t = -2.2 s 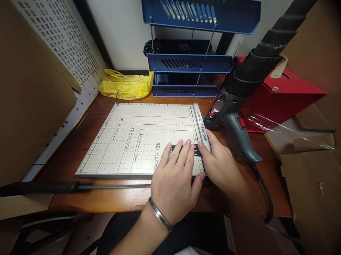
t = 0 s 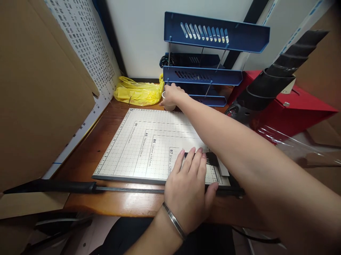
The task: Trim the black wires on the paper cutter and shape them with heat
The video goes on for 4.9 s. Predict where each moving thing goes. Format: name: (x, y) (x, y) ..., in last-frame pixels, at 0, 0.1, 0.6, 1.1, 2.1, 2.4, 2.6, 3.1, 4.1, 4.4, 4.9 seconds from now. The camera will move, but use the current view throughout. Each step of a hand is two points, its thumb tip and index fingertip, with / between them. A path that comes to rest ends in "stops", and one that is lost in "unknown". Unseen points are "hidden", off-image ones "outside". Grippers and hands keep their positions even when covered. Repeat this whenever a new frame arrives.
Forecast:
left hand: (218, 182)/(207, 154) (218, 182)/(207, 154) (217, 181)/(209, 154) (215, 181)/(210, 155) (214, 180)/(209, 154) (214, 181)/(209, 154) (214, 180)/(209, 154) stops
right hand: (160, 106)/(166, 90) (158, 104)/(167, 88) (213, 130)/(210, 121) (214, 158)/(212, 146) (217, 165)/(215, 145) (217, 165)/(210, 148) (217, 164)/(210, 146) (213, 158)/(215, 145) (218, 155)/(214, 148) (215, 149)/(211, 148) (215, 149)/(210, 147)

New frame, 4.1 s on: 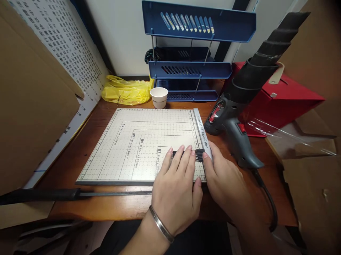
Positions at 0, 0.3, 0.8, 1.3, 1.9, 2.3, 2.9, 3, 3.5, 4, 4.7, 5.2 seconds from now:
bundle of black wires: (196, 155) (196, 155) (196, 155) (196, 155) (189, 156) (186, 155) (184, 156) (184, 155) (185, 156) (185, 155) (194, 155) (194, 155)
left hand: (199, 178)/(197, 152) (200, 177)/(198, 151) (200, 177)/(197, 151) (201, 178)/(198, 152) (189, 179)/(183, 150) (177, 173)/(173, 150) (177, 173)/(174, 150) (177, 173)/(174, 151) (178, 173)/(174, 150) (178, 173)/(173, 150) (201, 173)/(196, 149) (208, 182)/(196, 151)
right hand: (206, 152)/(204, 144) (204, 146)/(201, 145) (204, 146)/(200, 144) (212, 143)/(205, 136) (203, 145)/(198, 140) (203, 147)/(197, 143) (202, 147)/(198, 141) (202, 146)/(199, 141) (203, 145)/(198, 143) (203, 145)/(199, 142) (201, 144)/(198, 139) (201, 154)/(198, 143)

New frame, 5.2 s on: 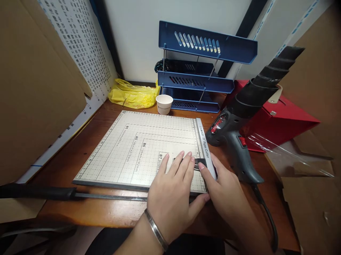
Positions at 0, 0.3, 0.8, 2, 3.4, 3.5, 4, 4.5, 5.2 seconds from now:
left hand: (209, 193)/(198, 160) (208, 192)/(197, 159) (208, 192)/(197, 159) (219, 203)/(197, 159) (200, 184)/(197, 159) (200, 183)/(198, 159) unknown
right hand: (203, 163)/(200, 152) (203, 163)/(200, 153) (205, 163)/(200, 152) (203, 160)/(200, 161) (206, 169)/(204, 156) (204, 166)/(204, 154) (205, 162)/(203, 150) (204, 161)/(205, 146) (207, 152)/(204, 143)

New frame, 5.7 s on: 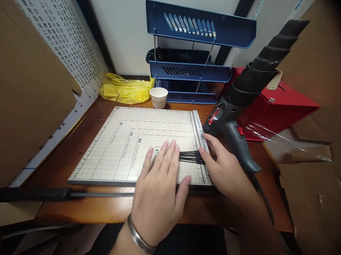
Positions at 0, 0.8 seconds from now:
right hand: (201, 147)/(201, 135) (205, 142)/(204, 145)

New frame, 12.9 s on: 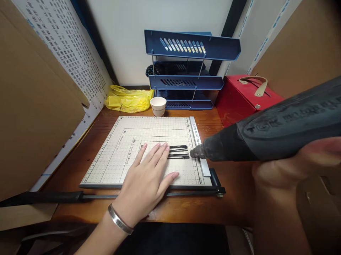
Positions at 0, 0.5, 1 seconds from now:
bundle of black wires: (176, 152) (173, 152) (172, 142)
left hand: (177, 172)/(172, 147) (170, 158)/(165, 144) (167, 141)/(167, 133)

